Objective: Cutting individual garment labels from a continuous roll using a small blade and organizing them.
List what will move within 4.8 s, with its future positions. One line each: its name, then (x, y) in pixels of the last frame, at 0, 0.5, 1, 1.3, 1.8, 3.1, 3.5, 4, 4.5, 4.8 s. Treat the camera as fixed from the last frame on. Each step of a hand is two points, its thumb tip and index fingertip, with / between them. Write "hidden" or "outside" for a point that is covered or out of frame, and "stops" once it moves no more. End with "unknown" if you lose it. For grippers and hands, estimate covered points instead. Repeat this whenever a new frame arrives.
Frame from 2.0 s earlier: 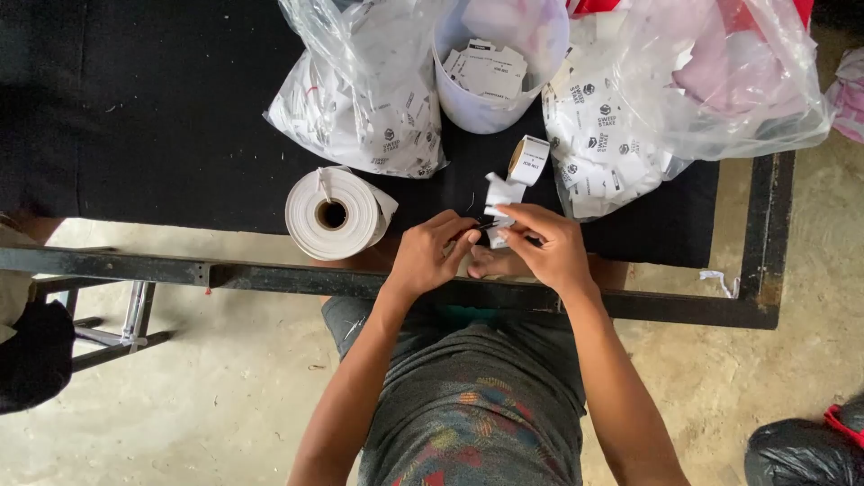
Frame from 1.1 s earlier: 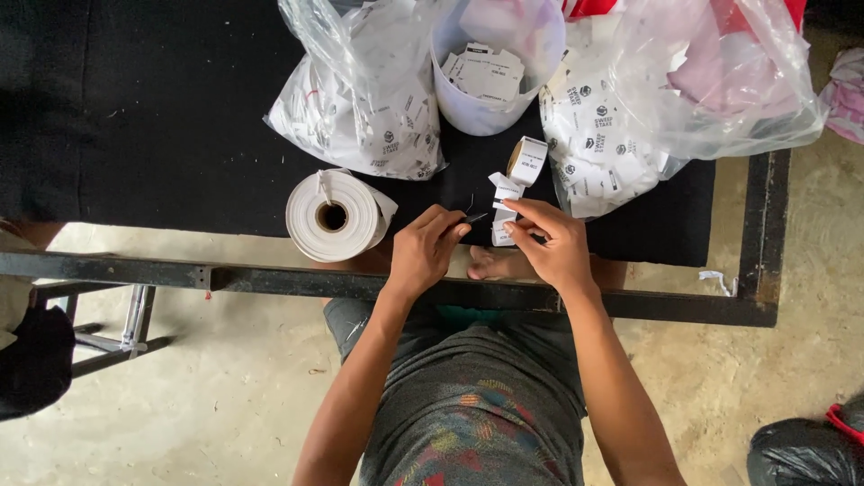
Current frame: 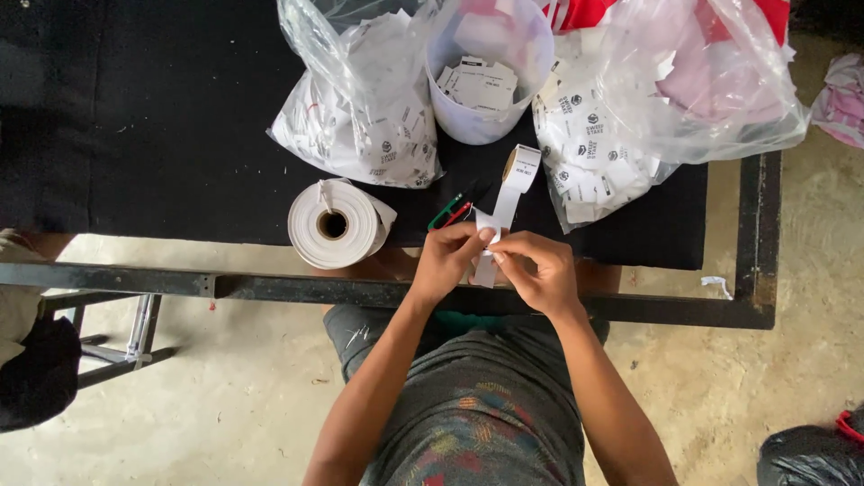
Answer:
single white garment label: (487, 227) (486, 239) (488, 268) (483, 273) (488, 273) (505, 97) (503, 91) hidden hidden hidden
left hand: (492, 231)/(496, 240) (438, 194)/(463, 210) (483, 271)/(487, 258) (480, 271)/(483, 265) (470, 268)/(477, 262) (488, 77)/(518, 89) (473, 96)/(476, 103) (527, 77)/(536, 80) (463, 227)/(453, 202) (459, 219)/(458, 218)
right hand: (495, 249)/(487, 253) (500, 268)/(491, 270) (492, 271)/(487, 261) (487, 266)/(482, 263) (506, 257)/(502, 265) stops

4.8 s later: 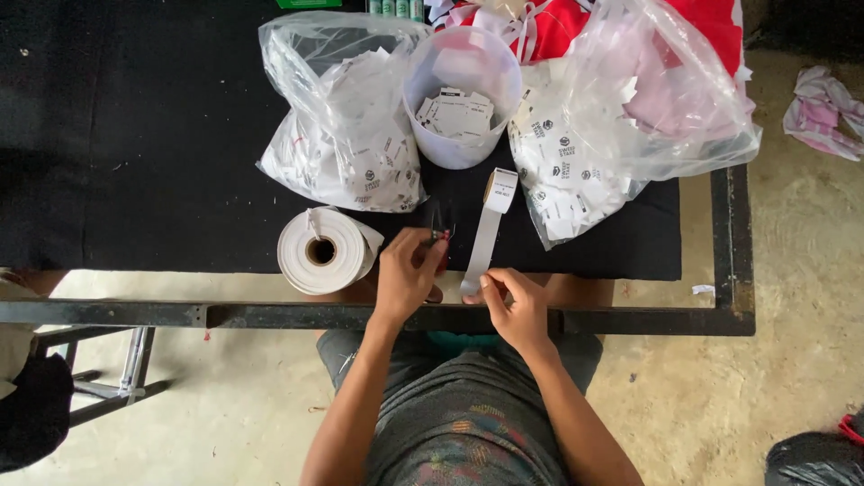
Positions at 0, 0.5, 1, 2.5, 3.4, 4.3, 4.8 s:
green and red thread snips: (440, 229) (492, 271) (511, 274) (496, 283) (510, 295) (488, 296) (480, 295)
left hand: (441, 239)/(440, 239) (483, 276)/(487, 277) (463, 294)/(467, 278) (456, 306)/(472, 298) (469, 288)/(473, 291) (463, 263)/(455, 274) (434, 243)/(441, 253)
right hand: (484, 276)/(480, 283) (481, 279)/(484, 254) (513, 284)/(499, 268) (487, 279)/(472, 262) (485, 284)/(497, 308) (475, 289)/(485, 309) (469, 290)/(486, 305)

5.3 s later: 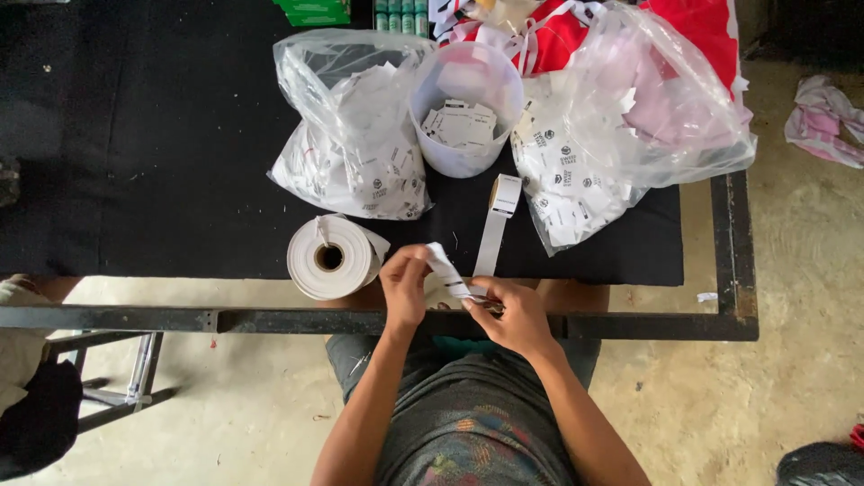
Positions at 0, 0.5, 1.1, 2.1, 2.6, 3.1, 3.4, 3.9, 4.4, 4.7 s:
green and red thread snips: (489, 304) (499, 302) (513, 291) (501, 270) (498, 271) (487, 278) stops
left hand: (421, 251)/(429, 258) (444, 250)/(452, 255) (480, 282)/(481, 262) (475, 277)/(475, 260) (470, 269)/(474, 258) (471, 280)/(476, 251) (475, 286)/(481, 253) stops
right hand: (465, 296)/(468, 289) (476, 292)/(474, 295) (488, 275)/(486, 283) (494, 279)/(496, 269) (489, 276)/(487, 263) (491, 285)/(482, 273) (491, 284)/(480, 277) stops

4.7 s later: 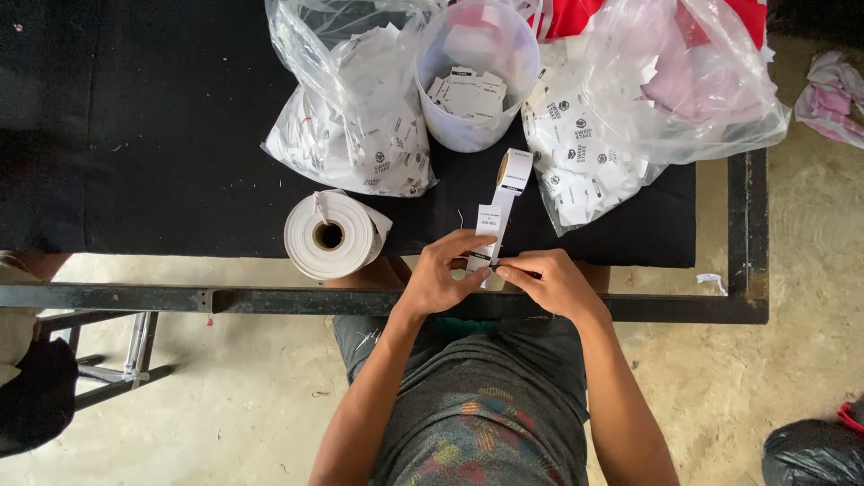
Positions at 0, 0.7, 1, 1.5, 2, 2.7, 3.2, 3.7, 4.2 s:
left hand: (487, 271)/(496, 237) (487, 271)/(496, 235) (488, 271)/(496, 236) (490, 271)/(497, 236) (491, 271)/(498, 236) (492, 271)/(499, 236) (490, 269)/(498, 237) (482, 259)/(484, 234) (476, 254)/(479, 236)
right hand: (500, 268)/(491, 263) (500, 270)/(492, 263) (499, 269)/(492, 264) (500, 269)/(492, 262) (502, 267)/(491, 262) (500, 268)/(492, 263) (500, 269)/(491, 264) (504, 264)/(496, 258) (479, 272)/(488, 270)

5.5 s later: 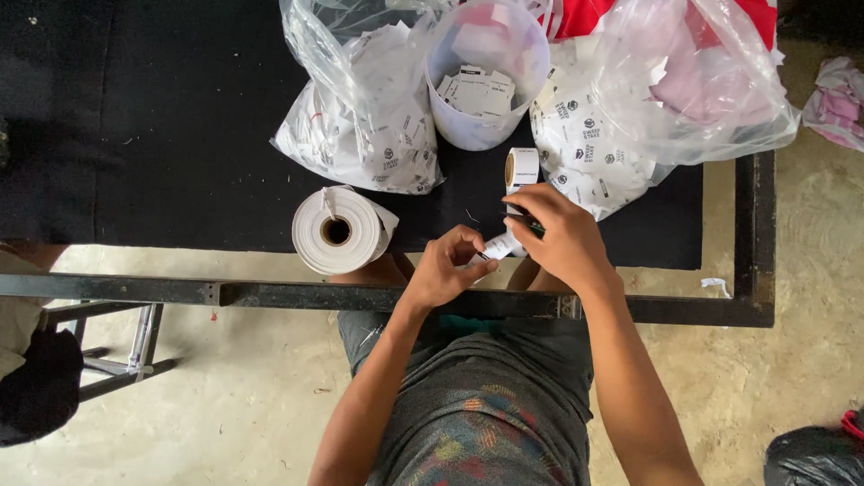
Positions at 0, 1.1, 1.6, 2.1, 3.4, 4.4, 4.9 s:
green and red thread snips: (522, 219) (522, 246) (522, 254) (517, 259) stops
left hand: (496, 266)/(484, 252) (490, 256)/(491, 234) (493, 261)/(498, 232) (496, 261)/(504, 243) (499, 266)/(508, 247) stops
right hand: (508, 222)/(504, 201) (518, 253)/(520, 240) (511, 259)/(508, 250) (512, 263)/(506, 259) stops

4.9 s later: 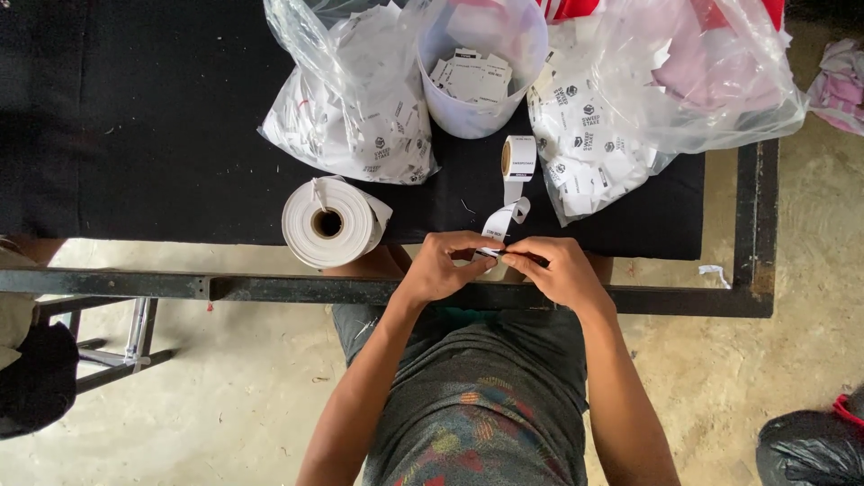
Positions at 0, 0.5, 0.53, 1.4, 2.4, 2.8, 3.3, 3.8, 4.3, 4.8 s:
green and red thread snips: (510, 252) (511, 253) (511, 253) (543, 245) (529, 252) (533, 255) (534, 253) (550, 244) (541, 255) (547, 241)
left hand: (495, 259)/(504, 241) (495, 260)/(504, 241) (495, 261)/(504, 242) (482, 257)/(473, 217) (474, 245)/(466, 214) (478, 239)/(466, 195) (473, 239)/(463, 203) (450, 225)/(451, 222) (495, 263)/(502, 233) (494, 284)/(508, 277)
right hand: (504, 256)/(500, 254) (503, 255)/(500, 253) (503, 255)/(500, 253) (517, 244)/(523, 235) (507, 264)/(507, 245) (507, 263)/(509, 243) (509, 259)/(509, 246) (525, 239)/(522, 229) (524, 248)/(513, 247) (528, 237)/(526, 225)

